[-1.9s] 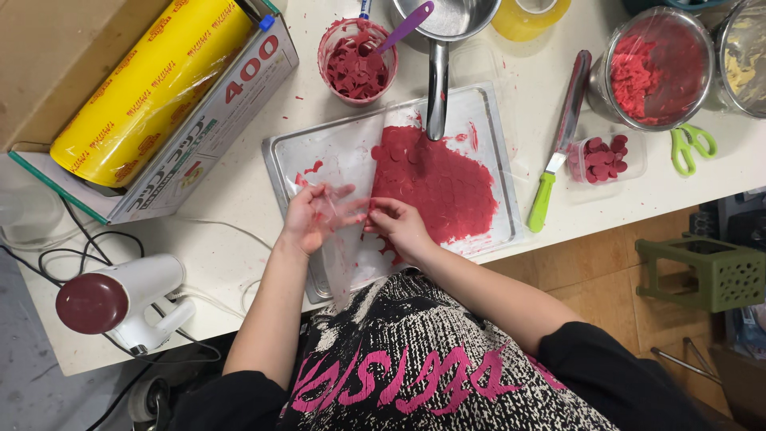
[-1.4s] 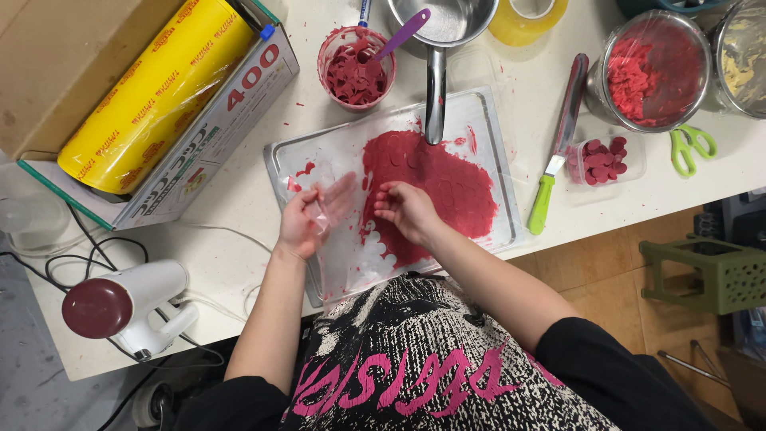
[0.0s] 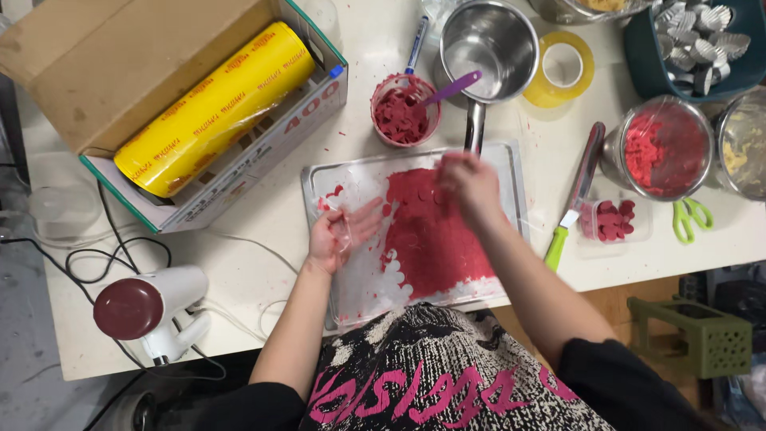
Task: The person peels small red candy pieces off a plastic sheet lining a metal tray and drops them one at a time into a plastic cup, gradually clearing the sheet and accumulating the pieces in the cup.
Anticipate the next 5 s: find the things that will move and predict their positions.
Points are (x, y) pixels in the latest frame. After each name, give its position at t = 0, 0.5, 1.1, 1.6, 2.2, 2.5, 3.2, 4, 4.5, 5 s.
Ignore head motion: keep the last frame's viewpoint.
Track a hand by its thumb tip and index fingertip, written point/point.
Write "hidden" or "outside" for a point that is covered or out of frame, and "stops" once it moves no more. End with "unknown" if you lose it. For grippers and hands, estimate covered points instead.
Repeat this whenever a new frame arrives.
small red candy disc: hidden (403, 223) (444, 237) (478, 272) (477, 263) (389, 272) (378, 265) (383, 261) (389, 243) (385, 247)
red candy scrap: hidden hidden (442, 240) (472, 266) (490, 262) (461, 143) (417, 87) (409, 98) (412, 109) (419, 107)
left hand: (340, 208)/(347, 214) (352, 211)/(359, 219) (301, 199)/(296, 189) (465, 268)/(462, 260) (454, 259)/(460, 257) (376, 266)/(380, 263) (366, 260)/(373, 257) (376, 260)/(382, 256) (384, 248)/(391, 245) (382, 252)/(390, 248)
right hand: (449, 168)/(445, 159) (403, 216)/(404, 209) (448, 228)/(439, 224) (481, 258)/(473, 255) (518, 250)/(498, 253) (483, 131)/(463, 134) (407, 98)/(407, 65) (429, 81)/(408, 73) (429, 114)/(424, 87) (433, 100)/(416, 105)

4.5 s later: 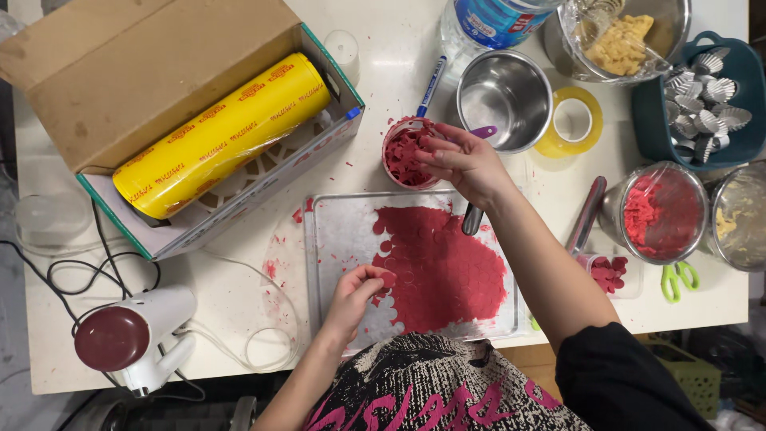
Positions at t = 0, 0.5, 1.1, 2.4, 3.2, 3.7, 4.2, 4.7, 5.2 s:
small red candy disc: (387, 279) (382, 282) (383, 283) (381, 306) (598, 281) (593, 274) (600, 274) hidden hidden
left hand: (380, 280)/(387, 277) (377, 283)/(385, 280) (376, 283)/(384, 278) (371, 294)/(375, 291) (498, 311)/(496, 305) (450, 318)/(451, 313) (318, 246)/(299, 235) (361, 204)/(352, 181) (374, 214)/(377, 209)
right hand: (439, 155)/(437, 125) (444, 140)/(427, 142) (436, 149)/(436, 122) (424, 134)/(416, 118) (568, 282)/(578, 268) (592, 273)/(591, 263) (513, 284)/(508, 275) (444, 284)/(443, 274) (407, 244)/(402, 237)

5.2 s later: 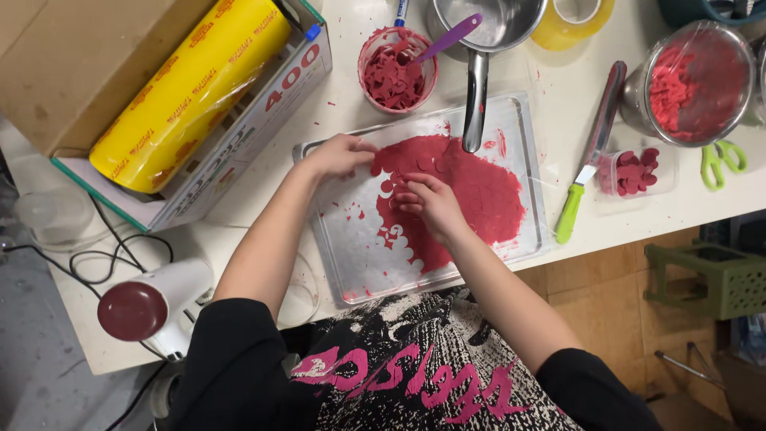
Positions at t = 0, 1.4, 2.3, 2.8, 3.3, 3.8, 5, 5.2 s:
clear plastic sheet coated with red candy: (416, 201) (432, 212) (419, 203) (409, 201) stops
small round red candy piece: (388, 160) (422, 175) (412, 187) (418, 155) (422, 152) (436, 166) (427, 119) (443, 122)
left hand: (372, 157)/(376, 152) (414, 177)/(419, 180) (360, 152)/(353, 137) (411, 167)/(410, 147) (414, 165)/(419, 159) (388, 86)/(392, 83) (412, 108)/(415, 109) (406, 97)/(394, 81)
right hand: (413, 182)/(406, 177) (436, 171)/(411, 175) (429, 184)/(416, 174) (426, 165)/(423, 140) (414, 176)/(411, 138) (448, 147)/(440, 135) (448, 102)/(435, 91) (465, 108)/(452, 96)

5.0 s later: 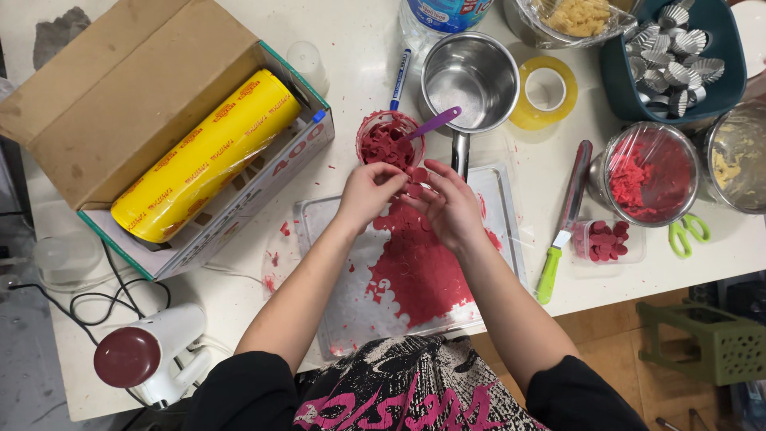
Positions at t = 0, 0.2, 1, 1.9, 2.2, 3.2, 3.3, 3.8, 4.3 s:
small round red candy piece: (415, 189) (430, 193) (605, 231) (606, 241) hidden hidden hidden hidden hidden
small red candy disc: hidden hidden hidden hidden (427, 233) (424, 237) (424, 239) (447, 268) (471, 285)
thin red candy piece: hidden hidden hidden (392, 243) (392, 243) (376, 264) (377, 266) (407, 288) (423, 293)
left hand: (404, 176)/(407, 176) (399, 166)/(390, 151) (414, 268)/(411, 257) (398, 249)/(386, 223) (397, 252)/(394, 233) (377, 252)/(379, 239) (376, 254)/(381, 240) (403, 274)/(410, 268) (418, 282)/(425, 275)
right hand: (435, 174)/(424, 162) (450, 180)/(439, 168) (603, 223)/(590, 222) (451, 255)/(454, 243) (418, 246)/(431, 217) (422, 244)/(423, 233) (422, 246)/(423, 237) (467, 262)/(449, 260) (485, 285)/(472, 274)

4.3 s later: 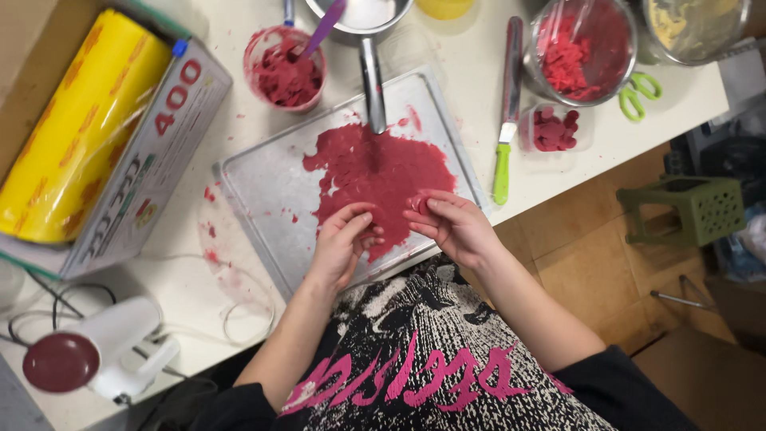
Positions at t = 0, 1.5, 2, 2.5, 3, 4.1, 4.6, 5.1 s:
small red candy disc: (420, 204) (518, 177) (521, 172) (540, 143) (550, 127) hidden hidden hidden
thin red candy piece: (372, 225) (505, 188) (490, 197) (484, 195) (489, 190) (394, 222) (407, 221) (452, 210)
left hand: (366, 216)/(373, 208) (498, 183)/(503, 171) (478, 189)/(485, 178) (472, 182)/(479, 176) (479, 180)/(485, 174) (387, 228)/(391, 216) (397, 224)/(400, 214) (442, 213)/(444, 206)
right hand: (434, 200)/(420, 193) (522, 176)/(515, 175) (521, 168)/(516, 162) (542, 146)/(545, 138) (531, 164)/(533, 150) (403, 212)/(397, 205) (420, 213)/(408, 204) (459, 210)/(450, 195)

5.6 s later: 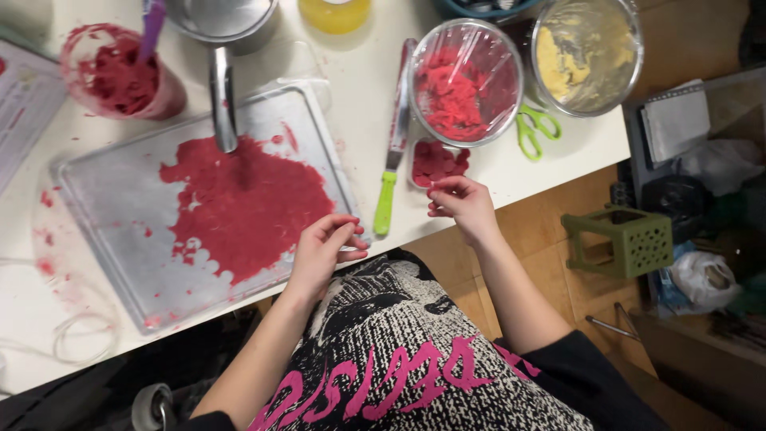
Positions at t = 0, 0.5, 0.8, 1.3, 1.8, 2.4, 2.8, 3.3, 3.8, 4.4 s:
thin red candy piece: (433, 192) (422, 196) (392, 218) (309, 233) (158, 62) (161, 54) (153, 79) hidden hidden hidden
left hand: (350, 226)/(357, 222) (372, 218)/(380, 211) (380, 229)/(386, 218) (294, 243)/(302, 233) (153, 256)/(168, 242) (145, 228)/(166, 217) (159, 233)/(179, 219) (208, 221)/(253, 196) (275, 218)/(308, 188) (284, 239)/(277, 209)
right hand: (435, 193)/(434, 187) (430, 198)/(426, 189) (403, 215)/(399, 204) (322, 227)/(318, 222) (170, 72)/(155, 54) (157, 67)/(144, 48) (155, 98)/(155, 81) (322, 219)/(317, 206) (330, 231)/(324, 210) (300, 230)/(299, 228)

